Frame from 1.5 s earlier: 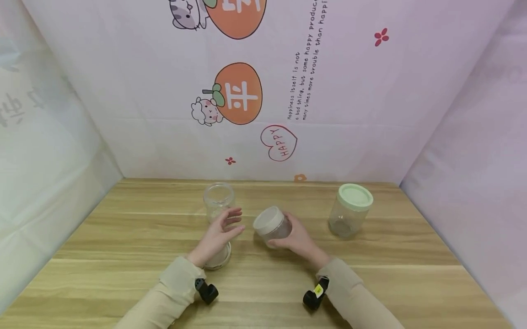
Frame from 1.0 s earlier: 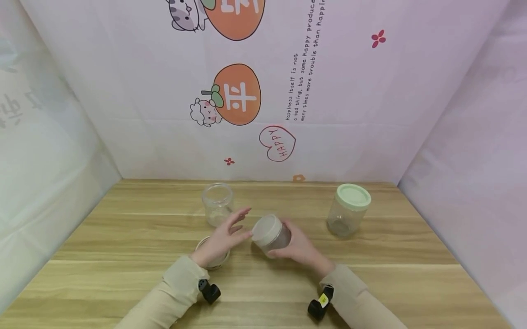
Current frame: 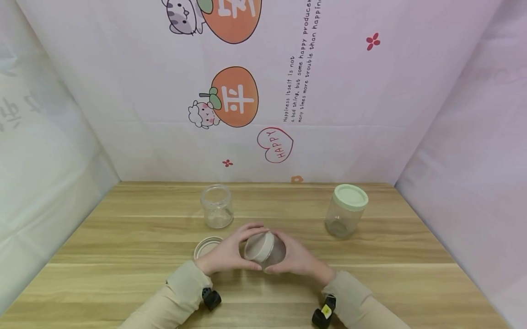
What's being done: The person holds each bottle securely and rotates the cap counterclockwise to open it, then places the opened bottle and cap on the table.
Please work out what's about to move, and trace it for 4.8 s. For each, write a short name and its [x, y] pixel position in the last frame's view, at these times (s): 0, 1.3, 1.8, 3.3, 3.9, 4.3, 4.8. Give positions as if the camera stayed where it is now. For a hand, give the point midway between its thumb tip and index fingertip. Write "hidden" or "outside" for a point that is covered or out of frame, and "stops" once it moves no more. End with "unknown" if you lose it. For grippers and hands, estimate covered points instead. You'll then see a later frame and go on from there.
left hand: [271, 249] [266, 243] [265, 242] [257, 250] stops

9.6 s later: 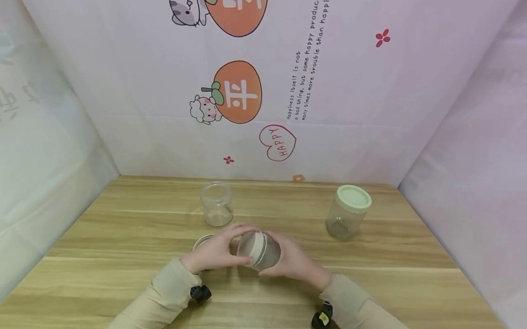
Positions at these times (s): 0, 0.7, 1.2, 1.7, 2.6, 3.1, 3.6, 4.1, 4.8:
small clear jar: [269, 251] [269, 251] [270, 251] [269, 251] [265, 253] [265, 254] [302, 235] [316, 241] [317, 247]
beige jar lid: [250, 249] [252, 247] [251, 248] [250, 247] [244, 250] [239, 252] [262, 254] [278, 256] [279, 256]
left hand: [261, 246] [262, 237] [264, 250] [260, 253] [255, 253] [255, 254] [271, 252] [285, 255] [283, 256]
right hand: [265, 253] [265, 253] [265, 252] [265, 253] [264, 254] [270, 255] [306, 238] [318, 245] [321, 250]

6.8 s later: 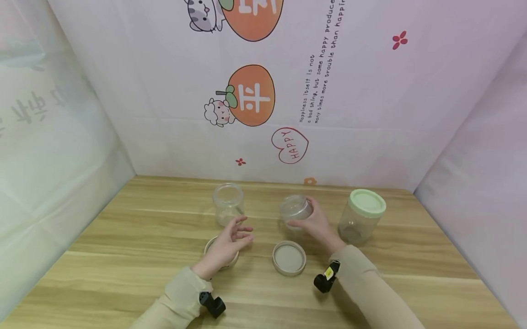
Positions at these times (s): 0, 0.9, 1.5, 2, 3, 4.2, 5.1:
small clear jar: [296, 212] [287, 212] [281, 212] stops
tall clear jar: [359, 222] [359, 222] [359, 222] [359, 222] [359, 222] [359, 221] [349, 227]
light green jar lid: [367, 202] [367, 202] [367, 202] [367, 202] [367, 202] [366, 202] [352, 207]
left hand: [254, 226] [258, 225] [265, 226] [269, 227] [285, 224] [300, 224] [301, 225]
right hand: [302, 210] [292, 209] [286, 211] [291, 206] [343, 238] [367, 219] [354, 223]

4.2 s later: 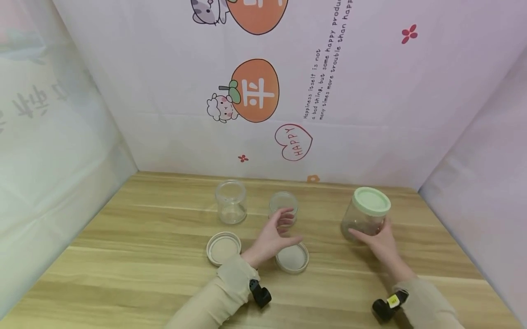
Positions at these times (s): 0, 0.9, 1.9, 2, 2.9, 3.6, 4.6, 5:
tall clear jar: [363, 220] [353, 226] [345, 251] [344, 254] [337, 259] stops
light green jar lid: [371, 201] [357, 205] [333, 237] [330, 240] [319, 248] [312, 253] stops
left hand: [303, 223] [304, 224] [313, 234] [315, 236] [326, 259] [326, 263] [328, 261] [328, 260]
right hand: [371, 218] [358, 222] [347, 252] [346, 255] [340, 261] [336, 262] stops

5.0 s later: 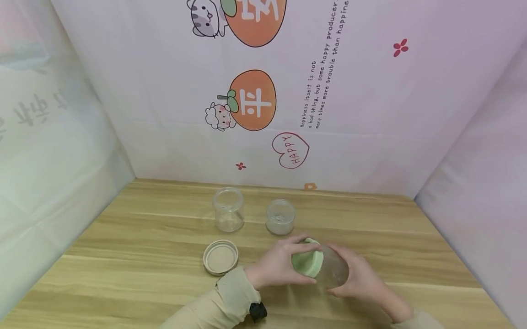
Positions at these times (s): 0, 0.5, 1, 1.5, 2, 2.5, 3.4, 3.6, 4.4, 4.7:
left hand: [325, 266] [324, 265] [325, 265] [320, 253] [320, 250] [315, 265] [313, 264] [313, 262] [314, 259] [315, 258]

